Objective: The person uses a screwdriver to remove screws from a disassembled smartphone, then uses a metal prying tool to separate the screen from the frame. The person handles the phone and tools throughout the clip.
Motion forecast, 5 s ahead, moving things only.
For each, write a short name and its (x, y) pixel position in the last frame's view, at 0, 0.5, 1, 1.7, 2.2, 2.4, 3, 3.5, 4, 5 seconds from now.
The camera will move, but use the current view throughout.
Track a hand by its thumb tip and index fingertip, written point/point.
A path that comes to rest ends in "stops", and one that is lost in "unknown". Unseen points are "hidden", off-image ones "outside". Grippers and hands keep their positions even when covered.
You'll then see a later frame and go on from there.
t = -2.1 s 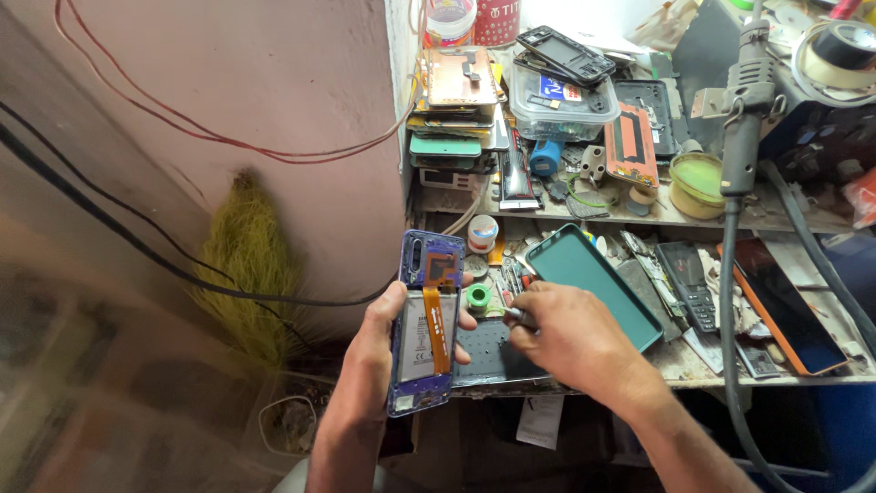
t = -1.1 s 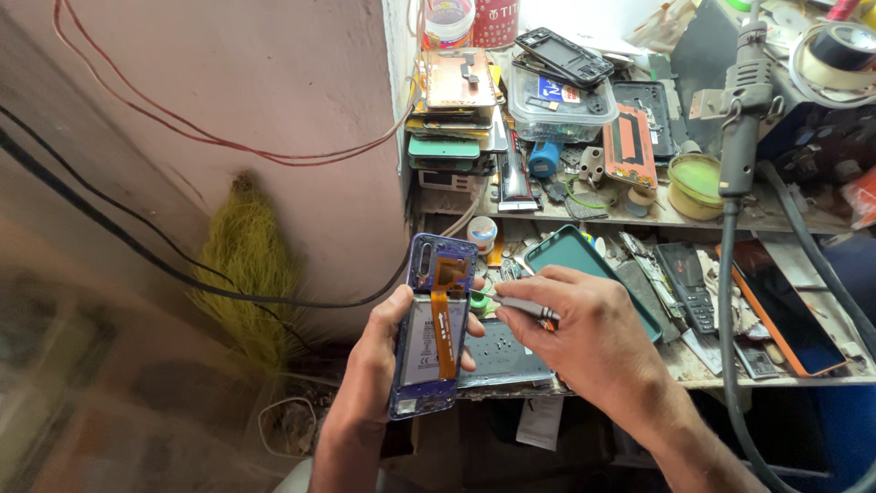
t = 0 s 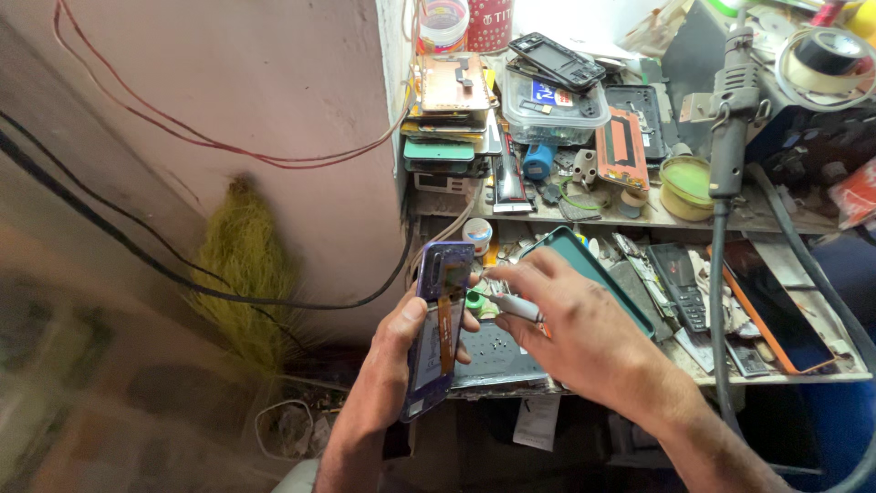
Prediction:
purple opened smartphone: (437, 330) (440, 330) (437, 330) (431, 329) (419, 325) (420, 324) (423, 332) (430, 332) (428, 345) (426, 379)
small silver screwdriver: (513, 304) (511, 302) (516, 303) (530, 307) (529, 300) (528, 296) (527, 287) (538, 273) (520, 286) (521, 321)
left hand: (413, 297)/(467, 279) (419, 299)/(469, 277) (413, 296)/(467, 281) (404, 289)/(466, 282) (380, 285)/(446, 267) (382, 285)/(447, 265) (384, 286)/(457, 268) (395, 286)/(467, 276) (405, 311)/(461, 297) (407, 339)/(456, 327)
right hand: (496, 321)/(483, 273) (507, 306)/(500, 280) (487, 316)/(489, 265) (516, 322)/(509, 296) (504, 350)/(506, 345) (504, 340)/(508, 335) (515, 304)/(522, 272) (520, 283)/(524, 252) (506, 298)/(518, 277) (501, 331)/(501, 303)

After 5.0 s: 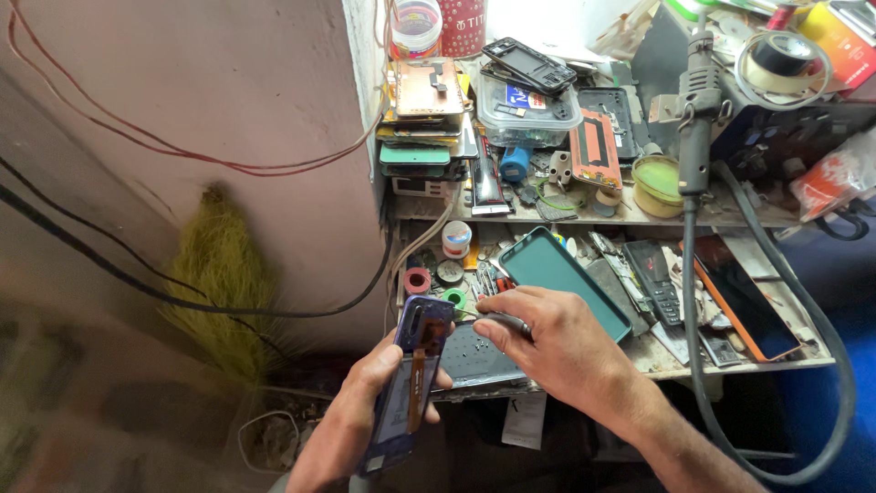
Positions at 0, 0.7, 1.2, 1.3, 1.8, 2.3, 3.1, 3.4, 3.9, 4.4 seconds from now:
small silver screwdriver: (500, 320) (509, 315) (503, 324) (507, 322) (512, 325) (513, 321) (515, 315) (490, 318) (482, 316) (489, 318)
left hand: (389, 343)/(438, 329) (392, 346)/(438, 328) (393, 352)/(437, 336) (396, 350)/(443, 336) (392, 345)/(441, 334) (363, 331)/(435, 327) (368, 331)/(436, 322) (370, 331)/(437, 323) (384, 349)/(432, 326) (401, 349)/(438, 320)
right hand: (480, 331)/(480, 304) (483, 317)/(482, 298) (484, 335)/(483, 295) (490, 325)/(483, 304) (495, 335)/(491, 311) (506, 338)/(494, 323) (497, 332)/(503, 302) (469, 333)/(473, 299) (461, 327)/(480, 312) (469, 318)/(480, 303)

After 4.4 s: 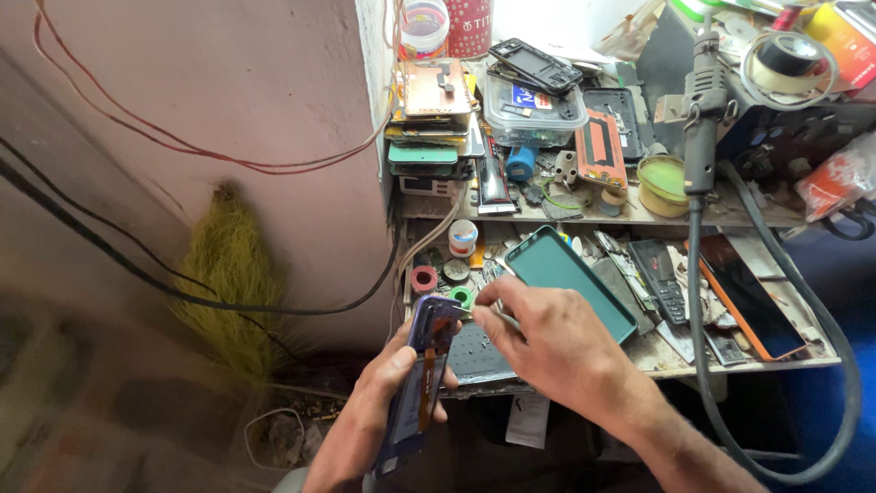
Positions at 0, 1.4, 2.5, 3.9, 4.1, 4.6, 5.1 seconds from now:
purple opened smartphone: (419, 382) (420, 384) (389, 374) (407, 386) (406, 386) stops
small silver screwdriver: (495, 316) (505, 317) hidden (436, 304) (438, 302) (485, 292) (678, 290)
left hand: (407, 345)/(444, 318) (407, 347)/(443, 317) (358, 330)/(420, 311) (378, 338)/(440, 336) (378, 337)/(447, 338) (378, 331)/(465, 337) (366, 331)/(454, 330)
right hand: (475, 316)/(487, 301) (478, 327)/(489, 308) (498, 323)/(487, 300) (439, 315)/(436, 295) (444, 313)/(440, 294) (487, 300)/(485, 288) (682, 309)/(691, 273)

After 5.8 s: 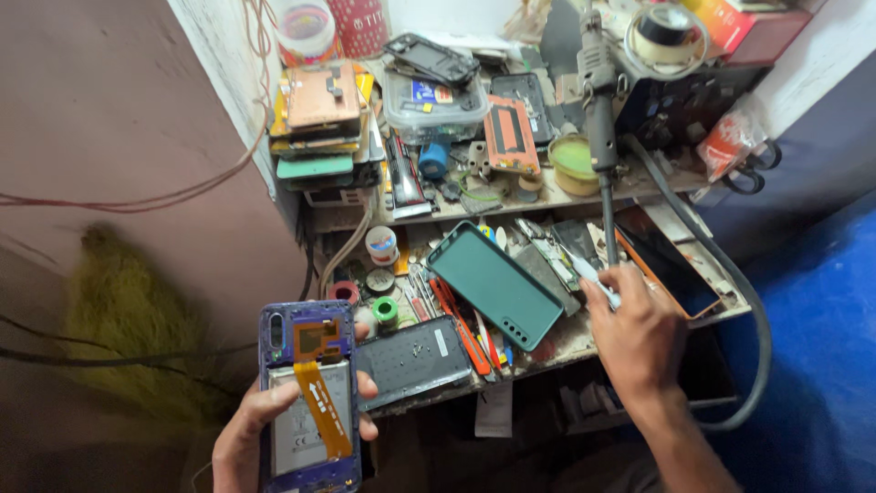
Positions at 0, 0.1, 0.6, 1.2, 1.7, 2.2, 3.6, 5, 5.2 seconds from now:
purple opened smartphone: (309, 400) (308, 401) (286, 399) (270, 413) (240, 421) (230, 409) (227, 401) (349, 411) (352, 402)
small silver screwdriver: (591, 277) (580, 267) (568, 258) stops
left hand: (284, 387)/(342, 330) (284, 383)/(343, 328) (252, 379)/(316, 320) (226, 396)/(288, 322) (181, 401)/(270, 331) (163, 379)/(263, 323) (159, 366)/(259, 313) (337, 369)/(335, 307) (337, 365)/(334, 302)
right hand: (587, 288)/(605, 285) (573, 271)/(590, 266) (573, 393)/(578, 383) (622, 478)/(625, 469) (507, 373)/(508, 361) (354, 233)/(356, 239) (354, 219)/(370, 224) (424, 340)/(408, 324) (412, 335)/(400, 314)

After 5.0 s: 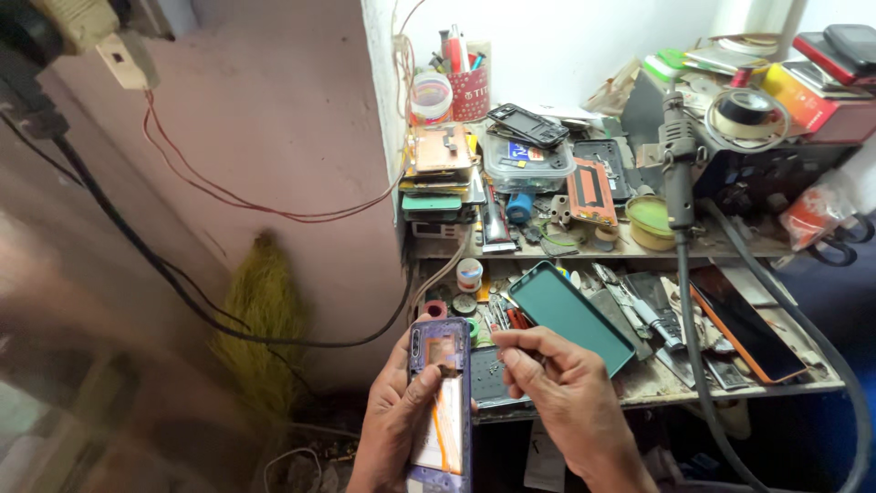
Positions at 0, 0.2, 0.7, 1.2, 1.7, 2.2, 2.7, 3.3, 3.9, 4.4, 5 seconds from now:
purple opened smartphone: (439, 408) (442, 402) (442, 393) (442, 395) (434, 390) (377, 384) (378, 382) (420, 386) (423, 397) (424, 405) (395, 398)
left hand: (437, 367)/(434, 319) (437, 364)/(432, 315) (435, 357)/(430, 313) (436, 359)/(421, 314) (424, 359)/(400, 314) (355, 348)/(340, 309) (362, 342)/(346, 303) (416, 351)/(382, 306) (422, 360)/(393, 315) (428, 364)/(407, 320) (393, 357)/(372, 317)
right hand: (508, 359)/(494, 344) (500, 351)/(489, 334) (491, 336)/(485, 324) (484, 337)/(482, 325) (510, 335)/(511, 325) (440, 247)/(446, 247) (451, 251)/(450, 256) (455, 323)/(445, 324) (467, 329)/(458, 343) (481, 330)/(473, 345) (472, 353)/(477, 355)

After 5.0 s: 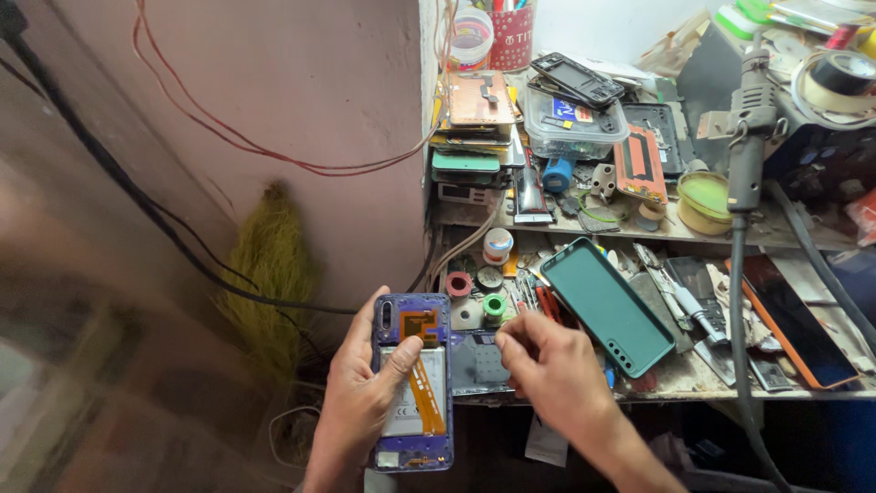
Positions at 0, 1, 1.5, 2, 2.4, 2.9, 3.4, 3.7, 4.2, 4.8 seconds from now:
purple opened smartphone: (413, 382) (490, 444) outside outside outside outside outside outside outside hidden
green phone case: (606, 307) (606, 307) (606, 307) (606, 307) (607, 314) (683, 282) outside (844, 344) (808, 322) (808, 322)
left hand: (414, 339)/(391, 290) (475, 420)/(472, 327) outside/(498, 431) unknown
right hand: (500, 338)/(505, 340) outside/(495, 472) outside outside (647, 401)/(647, 374) (752, 371)/(764, 368) outside outside (806, 398)/(808, 385) (580, 352)/(579, 340)

